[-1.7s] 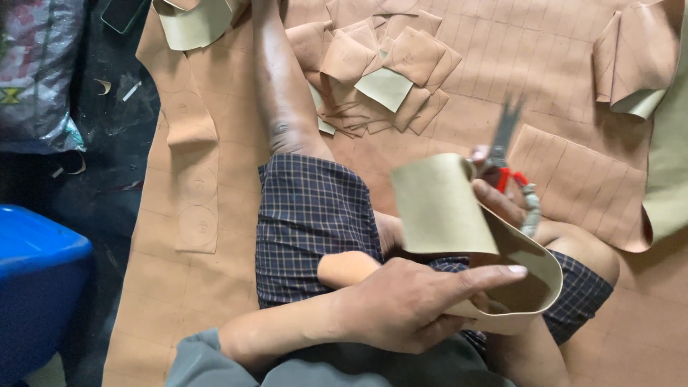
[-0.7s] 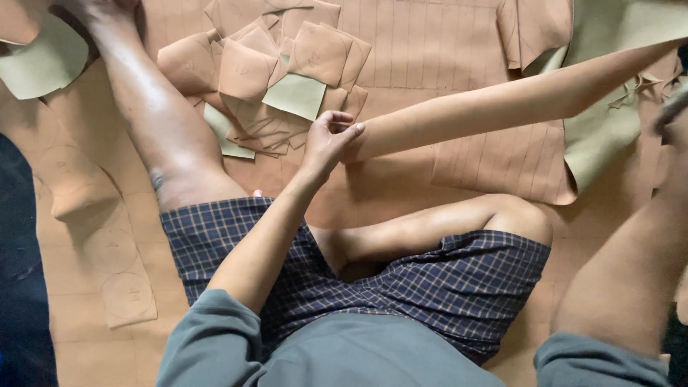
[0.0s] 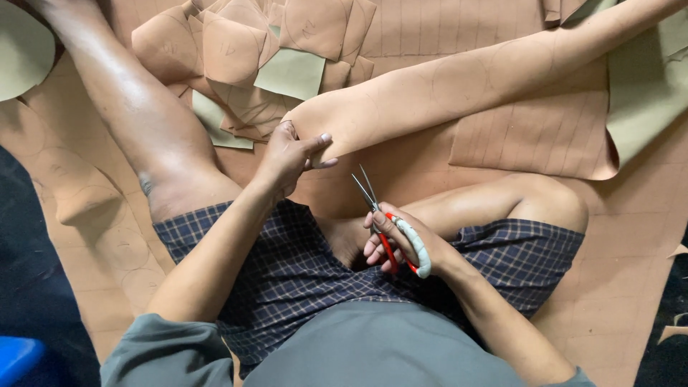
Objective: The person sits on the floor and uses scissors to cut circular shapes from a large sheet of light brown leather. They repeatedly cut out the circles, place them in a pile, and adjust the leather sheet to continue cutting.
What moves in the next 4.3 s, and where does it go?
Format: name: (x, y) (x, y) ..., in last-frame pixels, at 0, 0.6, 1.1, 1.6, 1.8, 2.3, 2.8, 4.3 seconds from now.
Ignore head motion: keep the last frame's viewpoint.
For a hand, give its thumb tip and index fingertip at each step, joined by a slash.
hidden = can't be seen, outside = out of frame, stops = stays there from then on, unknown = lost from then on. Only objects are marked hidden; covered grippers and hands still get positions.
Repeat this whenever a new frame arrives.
red-handled scissors: (387, 224) (381, 199) (390, 197) (383, 194) (380, 201) (381, 188) (384, 178) (391, 207)
leather strip marked with circles: (484, 77) (469, 94) (471, 94) (466, 93) (462, 94) (466, 95) (484, 89) (455, 92)
left hand: (331, 132)/(319, 123) (326, 165)/(321, 152) (328, 155)/(311, 138) (352, 156)/(329, 140) (358, 156)/(336, 139) (354, 163)/(332, 142) (350, 175)/(336, 147) (337, 129)/(314, 113)
right hand: (375, 210)/(365, 224) (362, 188)/(362, 200) (374, 182)/(372, 200) (366, 186)/(367, 199) (363, 192)/(365, 208) (365, 182)/(366, 193) (368, 173)/(366, 181) (377, 197)/(371, 210)

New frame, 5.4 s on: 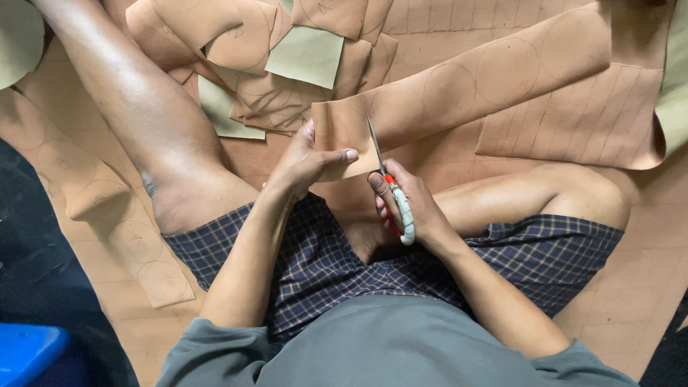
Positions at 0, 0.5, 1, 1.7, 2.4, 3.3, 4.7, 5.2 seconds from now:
red-handled scissors: (389, 181) (393, 176) (405, 172) (402, 203) (388, 185) (391, 168) (397, 187) (381, 172)
leather strip marked with circles: (462, 88) (474, 89) (493, 78) (442, 80) (428, 89) (424, 96) (400, 85) (401, 101)
cut leather square: hidden hidden (353, 131) (192, 20) stops
left hand: (361, 155)/(345, 129) (358, 174)/(349, 145) (344, 158)/(334, 140) (330, 111)/(326, 96) (351, 131)/(332, 94) (353, 149)/(335, 102) (343, 124)/(332, 100) (355, 143)/(343, 117)
right hand: (369, 174)/(371, 191) (374, 171)/(372, 179) (381, 172)/(384, 169) (388, 191)/(382, 210) (368, 178)/(373, 194) (371, 163)/(373, 175) (381, 173)/(380, 192) (362, 166)/(367, 184)

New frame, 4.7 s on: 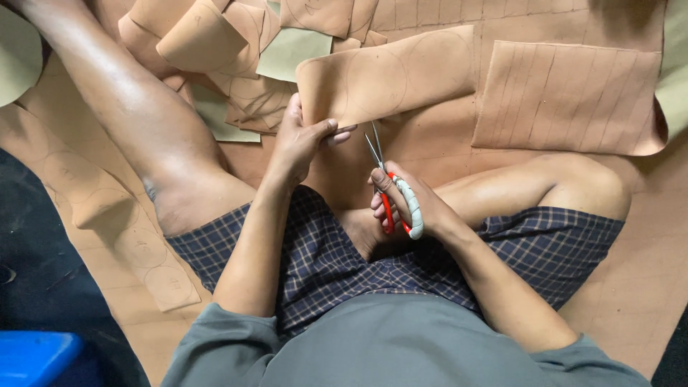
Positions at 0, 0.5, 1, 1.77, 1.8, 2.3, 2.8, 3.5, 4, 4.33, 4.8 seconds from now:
red-handled scissors: (388, 183) (372, 169) (370, 171) (371, 157) (371, 157) (376, 155) (399, 144) (370, 166) (370, 167) (371, 161) (375, 155)
leather strip marked with circles: (387, 80) (387, 96) (379, 100) (383, 102) (383, 102) (405, 90) (405, 88) (345, 97) (347, 102) (353, 104) (356, 113)
cut leather square: hidden hidden hidden hidden hidden (315, 122) (190, 48) stops
left hand: (333, 122)/(321, 98) (345, 140)/(332, 115) (340, 129)/(327, 112) (343, 146)/(334, 122) (344, 148)/(335, 124) (332, 141)/(322, 117) (359, 134)/(341, 113) (332, 119)/(318, 98) (335, 127)/(321, 104) (338, 130)/(327, 107) (341, 140)/(334, 113)
right hand: (371, 170)/(373, 189) (351, 163)/(358, 182) (347, 165)/(354, 182) (353, 153)/(355, 165) (353, 152)/(355, 164) (356, 152)/(358, 159) (380, 138)/(380, 141) (348, 159)/(355, 173) (348, 157)/(356, 178) (351, 150)/(353, 172) (356, 143)/(358, 164)

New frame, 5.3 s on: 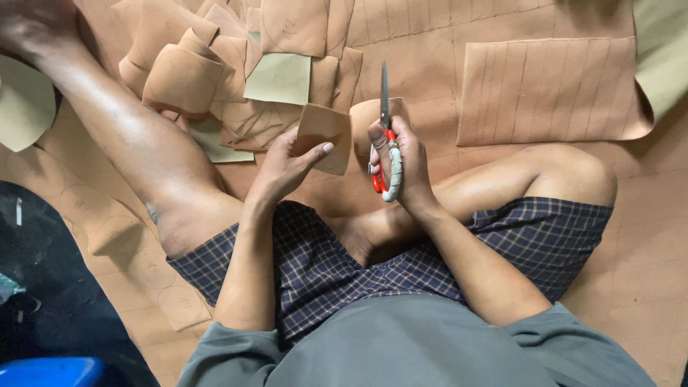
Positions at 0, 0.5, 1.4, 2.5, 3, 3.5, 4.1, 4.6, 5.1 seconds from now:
red-handled scissors: (387, 138) (438, 131) (337, 146) (352, 204) (580, 220) (667, 172) outside (537, 95) outside
leather strip marked with circles: (371, 120) (381, 133) hidden hidden hidden hidden hidden hidden hidden
long leather strip with numbered circles: (113, 231) (113, 231) (113, 231) (166, 179) (330, 165) (354, 127) (566, 93) (576, 43) (611, 17)
curled green-backed leather strip: (24, 103) (24, 103) (24, 103) outside (11, 88) (39, 114) stops
cut leather square: (325, 138) (231, 97) stops
left hand: (338, 146)/(335, 140) (376, 155)/(371, 147) (119, 182)/(104, 176) (289, 204)/(288, 195) (229, 170)/(235, 144) outside (349, 100)/(341, 100) (296, 132)/(273, 124) (346, 158)/(343, 137)
right hand: (371, 125)/(370, 137) (446, 118)/(420, 115) (311, 145)/(322, 141) (339, 229)/(329, 178) (549, 243)/(547, 192) (655, 85)/(621, 110) (672, 118)/(666, 88) (530, 75)/(537, 76) outside

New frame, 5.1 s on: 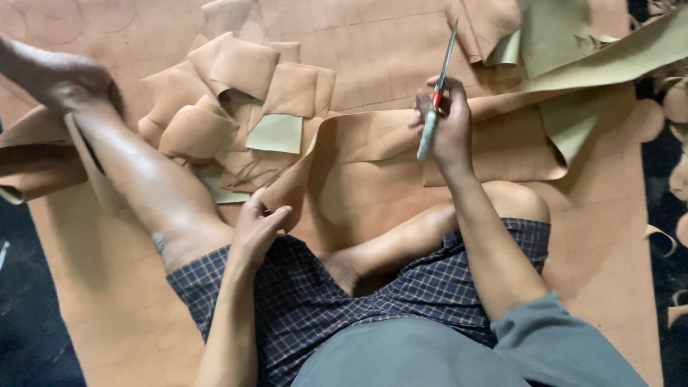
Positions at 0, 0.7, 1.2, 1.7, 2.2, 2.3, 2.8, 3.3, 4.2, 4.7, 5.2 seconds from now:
red-handled scissors: (436, 99) (505, 111) (582, 150) (611, 137) (651, 120) (514, 167) (344, 265) (349, 244) (336, 247) (332, 239) (350, 223)
long leather strip with numbered circles: (462, 110) (452, 208) (437, 235) (400, 229) (447, 156) (444, 150) (432, 145) (410, 156) (401, 160) (401, 157) (410, 150)
left hand: (288, 208)/(288, 192) (89, 74)/(73, 77) unknown
right hand: (420, 91)/(429, 87) (542, 119)/(518, 108) (606, 136)/(587, 114) (611, 115)/(584, 99) (586, 120)/(559, 116) (528, 148)/(507, 142) (328, 263)/(328, 267) (331, 243)/(336, 247) (320, 246)/(325, 254) (314, 237)/(321, 246) (332, 220)/(334, 224)

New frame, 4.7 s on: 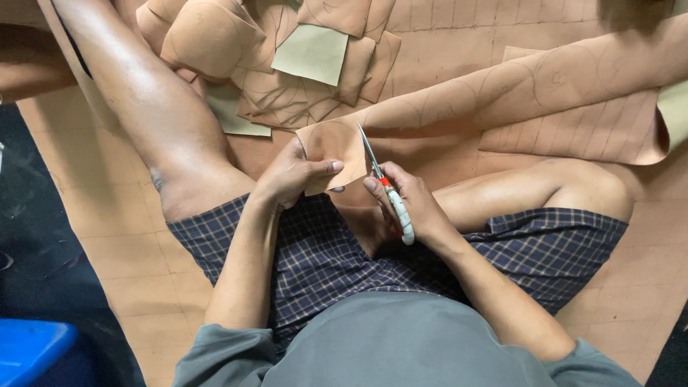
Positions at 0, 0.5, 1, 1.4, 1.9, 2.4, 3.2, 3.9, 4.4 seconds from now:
red-handled scissors: (385, 183) (411, 167) (419, 203) (410, 183) (411, 188) (408, 192) (404, 153) (430, 206) (412, 199)
long leather strip with numbered circles: (500, 90) (518, 83) (529, 81) (524, 86) (512, 89) (506, 87) (527, 86) (551, 81) (515, 94)
cut leather square: hidden (265, 98) (315, 104) stops
cut leather square: hidden hidden hidden hidden hidden hidden (302, 95) (239, 72) (239, 72)
left hand: (345, 167)/(338, 144) (318, 114)/(286, 119) (376, 128)/(364, 99) (360, 132)/(363, 99) (364, 147)/(365, 114) (360, 156)/(357, 117) (306, 128)/(280, 93) (386, 131)/(392, 117) (357, 155)/(358, 136)
right hand: (365, 178)/(369, 189) (390, 161)/(390, 166) (404, 196)/(398, 203) (391, 174)/(390, 185) (394, 179)/(394, 194) (389, 184)/(392, 197) (387, 143)/(386, 156) (415, 189)/(408, 210) (394, 192)/(397, 205)

